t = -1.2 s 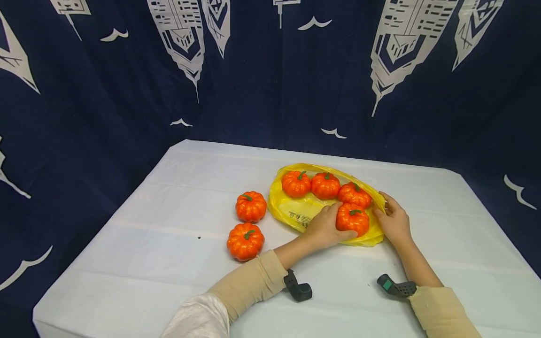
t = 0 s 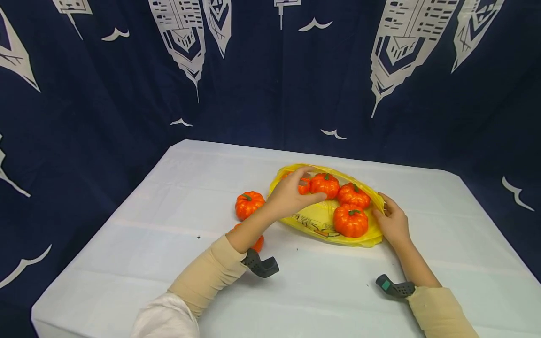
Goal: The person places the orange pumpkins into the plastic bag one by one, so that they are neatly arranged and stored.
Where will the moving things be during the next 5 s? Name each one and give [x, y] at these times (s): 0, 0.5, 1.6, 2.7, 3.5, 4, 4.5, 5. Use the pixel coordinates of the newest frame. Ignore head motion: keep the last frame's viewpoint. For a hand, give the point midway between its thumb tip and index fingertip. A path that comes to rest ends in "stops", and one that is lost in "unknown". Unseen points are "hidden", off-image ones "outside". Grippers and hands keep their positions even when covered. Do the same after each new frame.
small orange pumpkin: [250, 206] [250, 206] [250, 207] [260, 187] [302, 193] [315, 197] [320, 202] [320, 206]
left hand: [326, 181] [293, 176] [253, 201] [263, 186] [305, 189] [318, 193] [323, 198] [324, 203]

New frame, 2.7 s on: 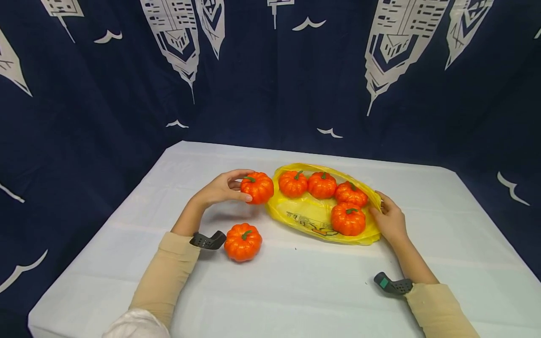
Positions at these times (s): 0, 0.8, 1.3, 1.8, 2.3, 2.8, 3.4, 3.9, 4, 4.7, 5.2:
small orange pumpkin: [257, 188] [299, 193] [312, 196] [317, 201] [317, 205] stops
left hand: [260, 186] [302, 188] [315, 192] [321, 197] [322, 202] [322, 203] [322, 187] [311, 184] [307, 187] [269, 214] [253, 236]

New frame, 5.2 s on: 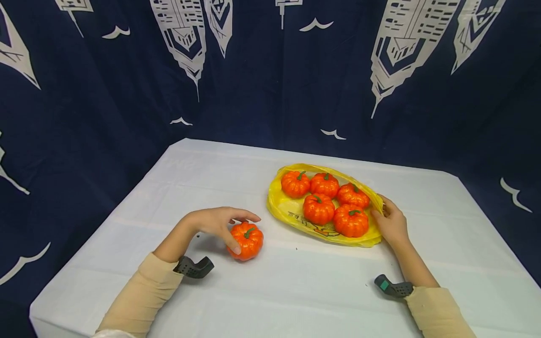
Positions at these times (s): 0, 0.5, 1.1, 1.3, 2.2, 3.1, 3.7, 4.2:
small orange pumpkin: [245, 241] [248, 239] [267, 214] [274, 205] [292, 193] [290, 202] stops
left hand: [257, 235] [257, 236] [275, 211] [281, 203] [301, 190] [297, 197] stops

